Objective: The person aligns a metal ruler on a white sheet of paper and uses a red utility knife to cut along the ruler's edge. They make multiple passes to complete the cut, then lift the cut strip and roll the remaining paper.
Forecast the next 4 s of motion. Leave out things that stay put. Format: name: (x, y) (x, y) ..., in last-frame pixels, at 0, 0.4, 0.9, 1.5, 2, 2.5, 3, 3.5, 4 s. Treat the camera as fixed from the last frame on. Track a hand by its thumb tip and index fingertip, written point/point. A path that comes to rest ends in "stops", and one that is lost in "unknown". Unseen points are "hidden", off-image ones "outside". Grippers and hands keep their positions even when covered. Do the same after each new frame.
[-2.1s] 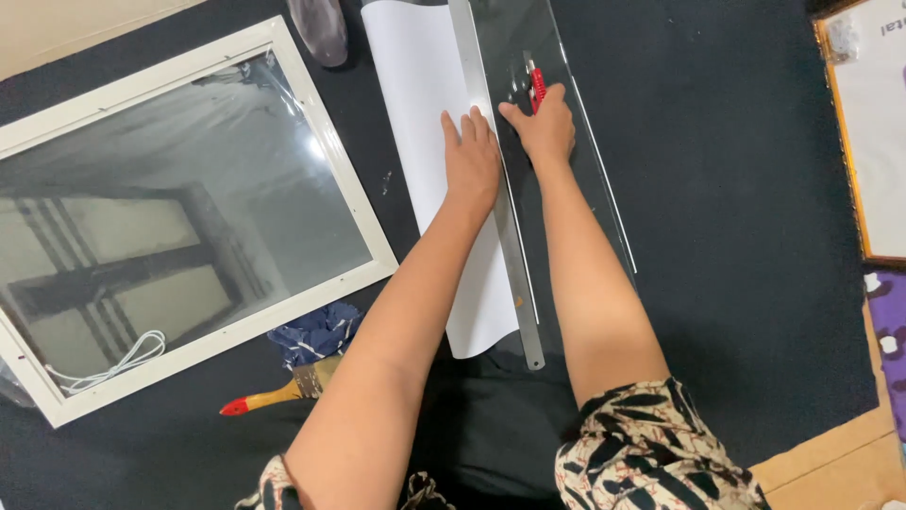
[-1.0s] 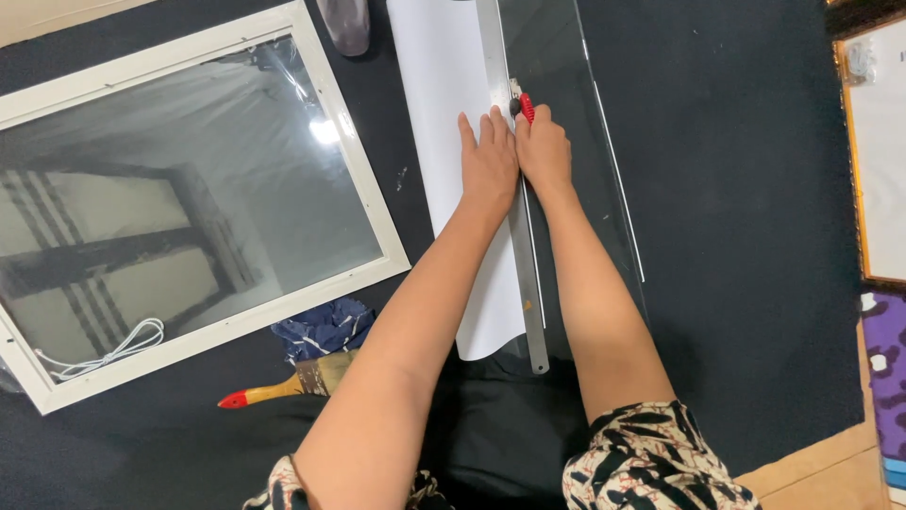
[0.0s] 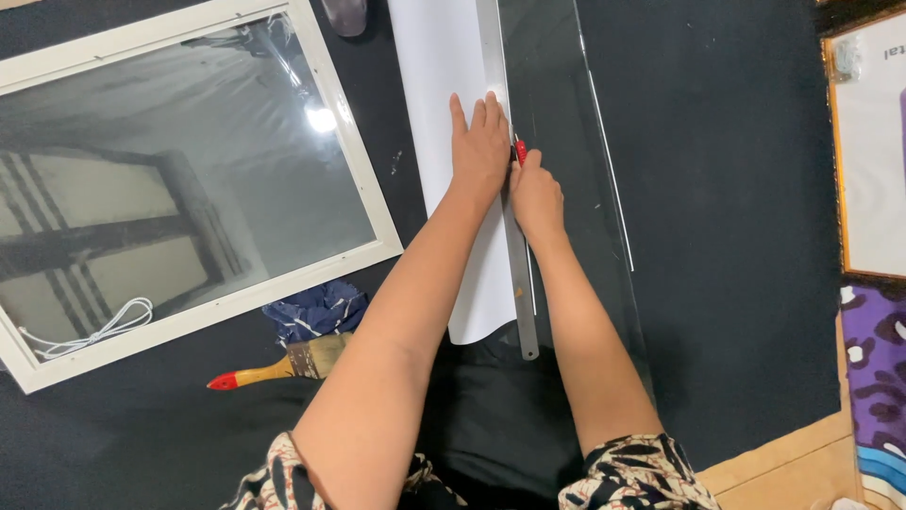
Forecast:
red utility knife: (524, 160) (526, 183) (545, 146) (521, 151) (523, 151) (523, 172) (541, 178) (523, 155) (524, 187)
left hand: (497, 140)/(501, 108) (495, 151)/(499, 105) (504, 162)/(499, 106) (503, 148)/(499, 106) (500, 149)/(499, 105) (495, 161)/(499, 106) (492, 159)/(499, 107) (500, 148)/(500, 107) (495, 153)/(498, 106)
right hand: (515, 165)/(526, 169) (521, 192)/(530, 198) (517, 160)/(548, 155) (516, 153)/(523, 163) (517, 154)/(525, 164) (517, 177)/(524, 184) (532, 179)/(540, 185) (517, 158)/(525, 167) (519, 193)/(527, 200)

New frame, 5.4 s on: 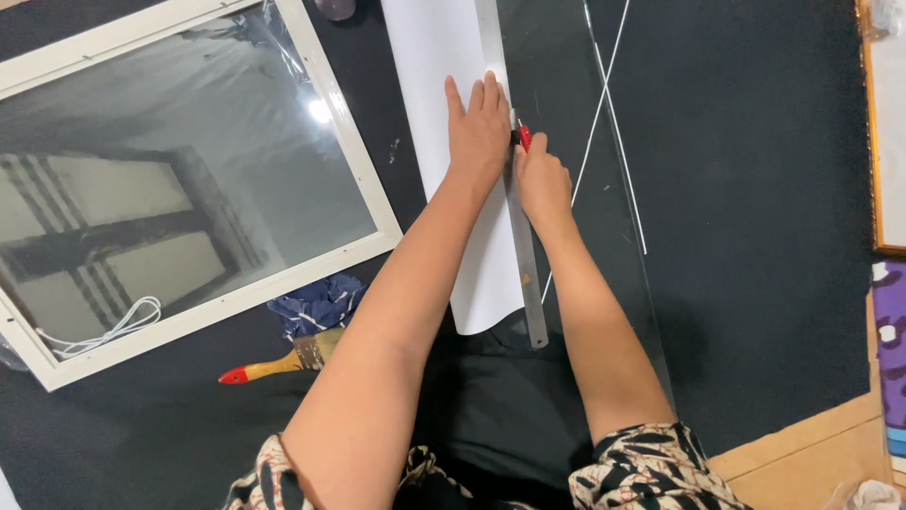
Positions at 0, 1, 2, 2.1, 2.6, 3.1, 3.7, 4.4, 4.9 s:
red utility knife: (527, 143) (532, 169) (598, 185) (585, 190) (542, 117) (588, 154) stops
long metal ruler: (510, 156) (511, 157) (512, 156) (512, 154) (509, 153) (510, 150) (538, 138) (507, 180) (507, 180)
curled white paper sheet: (449, 149) (449, 149) (449, 149) (449, 149) (449, 149) (449, 149) (460, 145) (461, 161) (711, 260)
left hand: (495, 133)/(499, 84) (495, 140)/(499, 83) (492, 142)/(498, 85) (494, 146)/(499, 86) (503, 133)/(496, 80) (508, 146)/(494, 82) (497, 154)/(488, 108) (459, 177)/(410, 164) (450, 432)/(434, 390)
right hand: (521, 147)/(531, 156) (526, 176)/(539, 184) (569, 193)/(598, 191) (556, 202)/(589, 192) (513, 130)/(556, 95) (506, 189)/(515, 152) (514, 203)/(529, 187) (502, 189)/(514, 187) (765, 225)/(783, 242)

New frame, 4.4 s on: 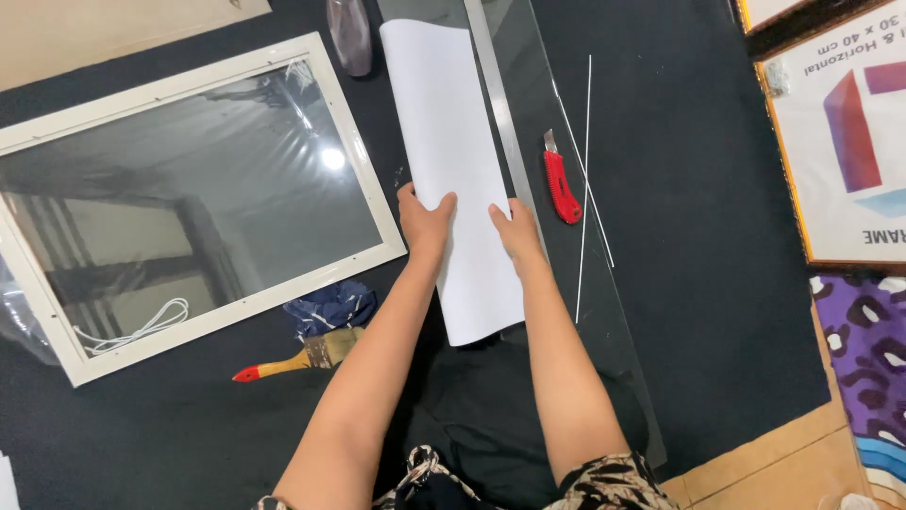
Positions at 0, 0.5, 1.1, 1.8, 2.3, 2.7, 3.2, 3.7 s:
curled white paper sheet: (456, 181) (644, 228) (545, 450) outside outside outside (126, 454) outside
left hand: (455, 194)/(414, 186) (448, 415)/(433, 377) outside outside outside outside (120, 490)/(130, 474) outside/(104, 464)
right hand: (490, 208)/(500, 208) (688, 213)/(700, 223) (606, 396)/(612, 408) outside outside (209, 504)/(231, 471) (345, 444)/(332, 420) outside/(297, 461)

